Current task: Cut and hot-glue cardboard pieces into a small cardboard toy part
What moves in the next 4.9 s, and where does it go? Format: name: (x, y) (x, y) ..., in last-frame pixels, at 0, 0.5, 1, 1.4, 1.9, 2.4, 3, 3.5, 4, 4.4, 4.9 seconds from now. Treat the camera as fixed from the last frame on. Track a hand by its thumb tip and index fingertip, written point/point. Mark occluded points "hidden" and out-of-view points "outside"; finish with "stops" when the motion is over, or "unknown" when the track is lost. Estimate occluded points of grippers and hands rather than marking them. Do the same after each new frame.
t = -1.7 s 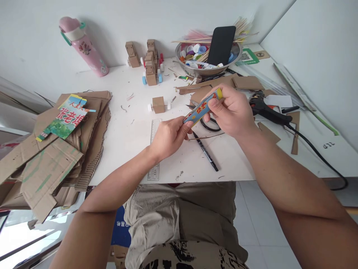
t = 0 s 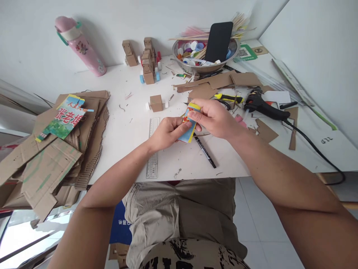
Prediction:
blue and yellow printed cardboard strip: (190, 123) (189, 124) (189, 125) (185, 121) (165, 106) (160, 102) (146, 92) (151, 94) (149, 94) (157, 98) (160, 100)
blue cardboard strip with red characters: hidden hidden hidden hidden (167, 105) (161, 101) hidden hidden hidden hidden hidden
black-handled scissors: (204, 119) (204, 119) (204, 119) (204, 119) (199, 111) (201, 110) (179, 117) stops
left hand: (201, 123)/(185, 138) (194, 116)/(182, 132) (194, 117)/(184, 131) (188, 114)/(181, 127) (165, 92)/(157, 119) (153, 86)/(153, 117) (144, 76)/(148, 107) (151, 89)/(152, 110) (155, 80)/(151, 114) (161, 96)/(159, 121) (168, 98)/(161, 124)
right hand: (182, 115)/(195, 119) (175, 114)/(188, 117) (177, 117)/(192, 119) (173, 105)/(188, 120) (200, 115)/(203, 115) (201, 116)/(208, 115) (170, 131)/(180, 124) (171, 130)/(179, 124) (171, 129)/(180, 129) (168, 124)/(181, 128) (168, 126)/(184, 127)

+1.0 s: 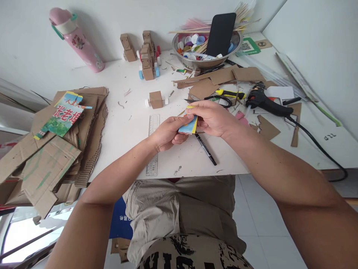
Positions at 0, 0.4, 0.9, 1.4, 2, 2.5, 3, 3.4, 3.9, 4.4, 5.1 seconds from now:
blue and yellow printed cardboard strip: (190, 122) (185, 118) (165, 103) (159, 99) (145, 88) (150, 90) (148, 90) (156, 94) (159, 96) (164, 98) (167, 99)
blue cardboard strip with red characters: hidden hidden (167, 102) (161, 98) hidden hidden hidden hidden hidden hidden hidden
black-handled scissors: (215, 101) (215, 101) (200, 108) (201, 106) (179, 114) (180, 113) (179, 115) (180, 115) (181, 114) (181, 118) (183, 119)
left hand: (194, 114)/(185, 129) (188, 111)/(181, 124) (165, 88)/(157, 116) (152, 82)/(153, 114) (143, 72)/(148, 103) (151, 85)/(152, 106) (154, 75)/(151, 111) (161, 91)/(158, 118) (168, 94)/(161, 121) (172, 95)/(162, 123) (179, 94)/(161, 123)
right hand: (177, 114)/(193, 116) (173, 101)/(188, 116) (201, 112)/(204, 112) (201, 113)/(209, 112) (170, 128)/(180, 121) (171, 127)/(179, 121) (171, 126)/(180, 126) (168, 121)/(181, 125) (168, 123)/(184, 124) (164, 122)/(180, 131) (166, 120)/(179, 131)

